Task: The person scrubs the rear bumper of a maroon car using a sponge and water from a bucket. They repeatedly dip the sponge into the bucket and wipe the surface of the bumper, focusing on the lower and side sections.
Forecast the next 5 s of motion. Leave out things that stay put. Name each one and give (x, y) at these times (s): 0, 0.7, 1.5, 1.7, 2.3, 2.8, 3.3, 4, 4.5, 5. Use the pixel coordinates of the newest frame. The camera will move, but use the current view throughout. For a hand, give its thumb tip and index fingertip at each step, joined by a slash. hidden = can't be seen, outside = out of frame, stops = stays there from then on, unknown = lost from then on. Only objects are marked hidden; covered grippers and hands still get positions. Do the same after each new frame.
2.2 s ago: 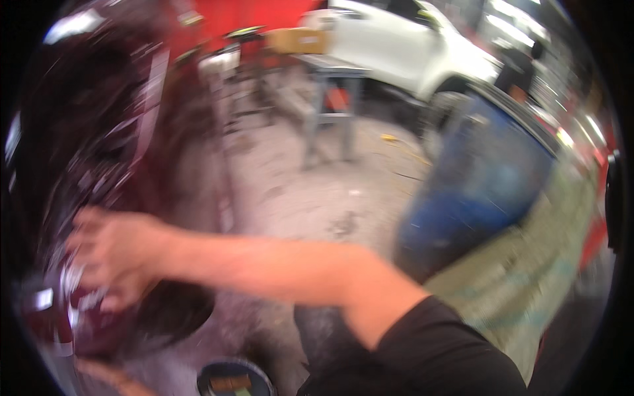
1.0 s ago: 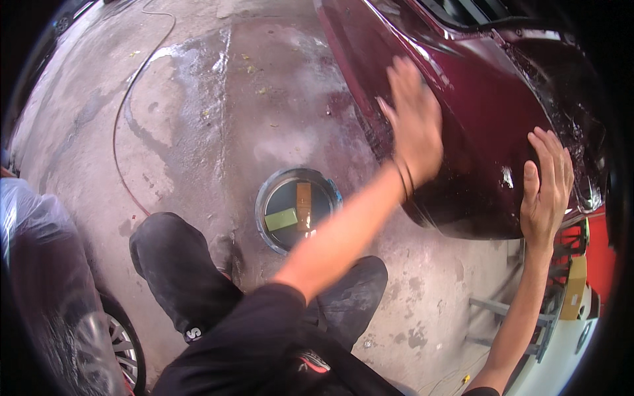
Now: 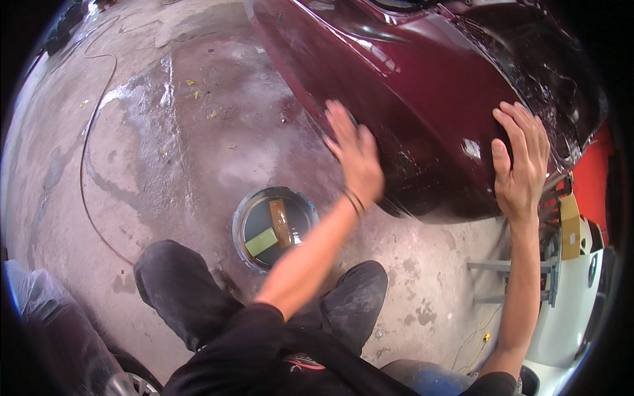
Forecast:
dark green and yellow sanding sponge: (349, 123) (353, 184) (382, 171) (380, 170) (381, 169) (380, 166) (380, 170) (376, 169) (373, 172) (378, 166)
left hand: (365, 133)/(337, 105) (377, 177)/(371, 171) (401, 161)/(394, 150) (398, 160)/(392, 150) (397, 164)/(391, 150) (393, 162)/(391, 151) (395, 164)/(393, 153) (388, 164)/(393, 156) (388, 165)/(391, 158) (386, 155)/(394, 150)
right hand: (498, 134)/(500, 110) (468, 161)/(472, 145) (497, 147)/(504, 133) stops

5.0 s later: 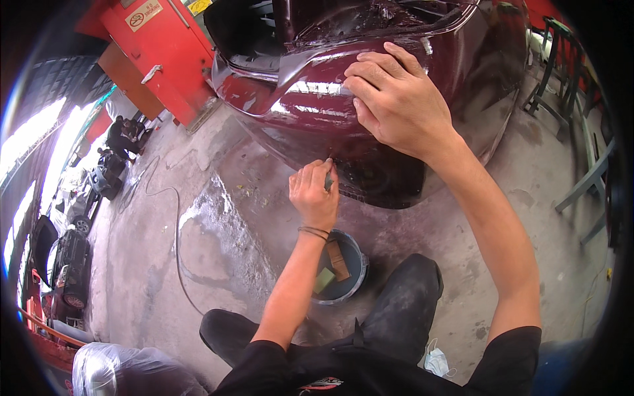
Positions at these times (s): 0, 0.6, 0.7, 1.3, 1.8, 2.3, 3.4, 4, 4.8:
left hand: (332, 168)/(329, 162) (337, 169)/(335, 166) (340, 175)/(340, 174) (336, 166)/(333, 164) (341, 167)/(335, 165) (341, 167)/(334, 166) (327, 164)/(325, 163) (335, 168)/(330, 165) (335, 275)/(329, 270)
right hand: (362, 98)/(357, 86) (361, 102)/(357, 84) (361, 101)/(357, 84) (363, 100)/(358, 84) (364, 100)/(357, 86) (365, 97)/(358, 86) (366, 99)/(361, 86) (366, 100)/(358, 87) (374, 93)/(356, 80)

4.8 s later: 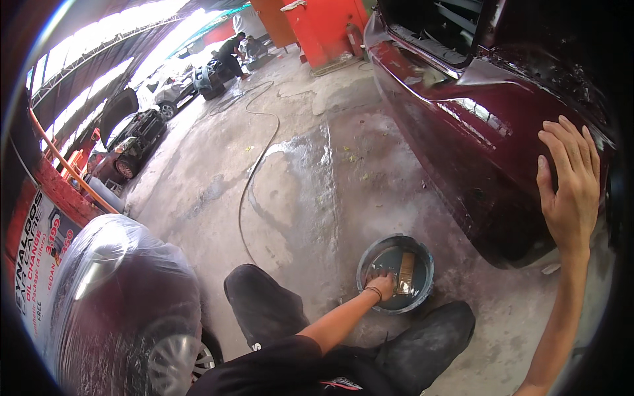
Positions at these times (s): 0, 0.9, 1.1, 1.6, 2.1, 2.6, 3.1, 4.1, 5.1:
dark green and yellow sanding sponge: hidden hidden hidden hidden (435, 126) (437, 103) (449, 115) hidden (449, 100)
left hand: (396, 281)/(392, 273) (407, 290)/(405, 288) (409, 290)/(408, 288) (400, 260)/(403, 266) (444, 136)/(433, 118) (447, 110)/(430, 88) (461, 127)/(438, 100) (468, 151)/(467, 118) (460, 123)/(455, 90)
right hand: (559, 158)/(554, 137) (520, 143)/(530, 130) (529, 144)/(535, 132) (574, 161)/(566, 132) (587, 171)/(580, 140) (590, 180)/(582, 147) (584, 173)/(577, 141) (558, 151)/(553, 129) (555, 149)/(557, 130)

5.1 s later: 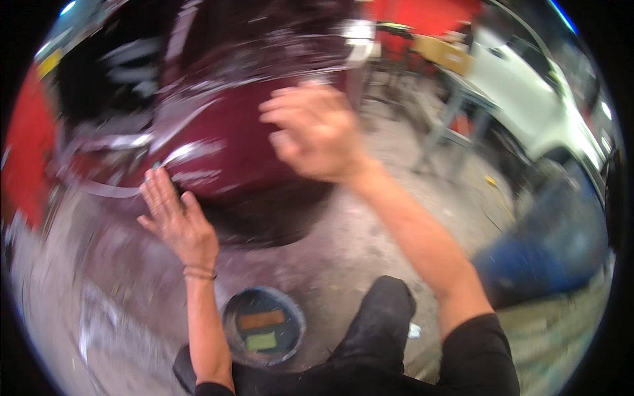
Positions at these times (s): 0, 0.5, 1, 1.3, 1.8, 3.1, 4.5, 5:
dark green and yellow sanding sponge: (164, 181) hidden hidden hidden hidden (238, 123) (191, 167) (249, 156)
left hand: (187, 193)/(163, 167) (169, 259)/(167, 236) (247, 305)/(233, 288) (240, 319)/(232, 295) (245, 300)/(249, 290) (270, 302)/(270, 288) (264, 304)/(262, 304) (247, 304)/(246, 300)
right hand: (281, 135)/(276, 120) (263, 310)/(257, 285) (271, 333)/(261, 320) (282, 352)/(274, 345) (231, 286)/(210, 275) (257, 160)/(235, 131) (206, 187)/(180, 172) (248, 187)/(226, 163)

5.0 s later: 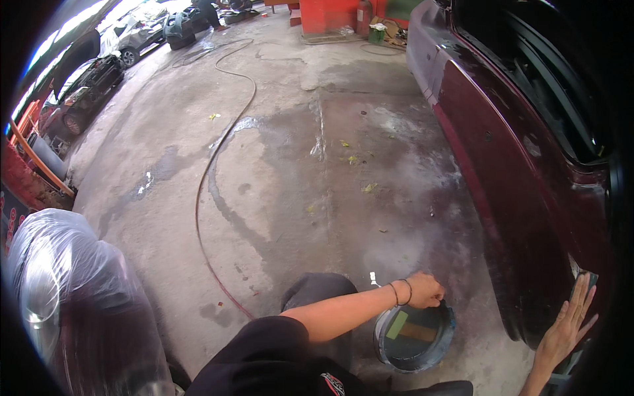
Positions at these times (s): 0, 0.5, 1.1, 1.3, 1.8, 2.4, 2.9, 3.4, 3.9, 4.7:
dark green and yellow sanding sponge: (587, 283) (530, 315) (464, 334) (445, 337) (428, 295) (535, 252) (538, 246) (548, 268) (554, 275) (519, 169)
left hand: (436, 304)/(436, 300) (408, 309)/(418, 285) (431, 315)/(437, 288) (440, 336)/(444, 310) (423, 286)/(434, 276) (545, 253)/(526, 223) (542, 254)/(530, 227) (552, 278)/(543, 247) (554, 285)/(549, 255) (533, 200)/(528, 174)
right hand: (568, 290)/(579, 263) (477, 308)/(483, 287) (422, 344)/(420, 338) (446, 341)/(437, 335) (553, 323)/(558, 308) unknown

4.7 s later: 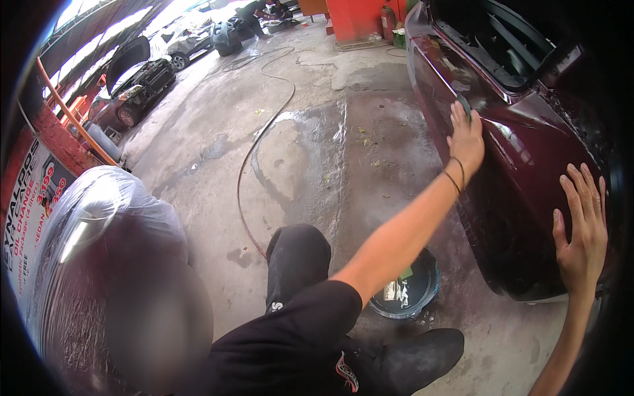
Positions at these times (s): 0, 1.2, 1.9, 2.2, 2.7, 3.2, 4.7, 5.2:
dark green and yellow sanding sponge: (464, 109) (505, 175) (454, 118) hidden hidden hidden (461, 147) (459, 155)
left hand: (485, 133)/(478, 115) (511, 185)/(495, 153) (463, 129)/(452, 114) (478, 154)/(469, 134) unknown
right hand: (575, 213)/(574, 178) (584, 225)/(583, 188) (580, 222)/(575, 184) (575, 224)/(576, 186) (543, 207)/(553, 199) (548, 202)/(550, 182) unknown

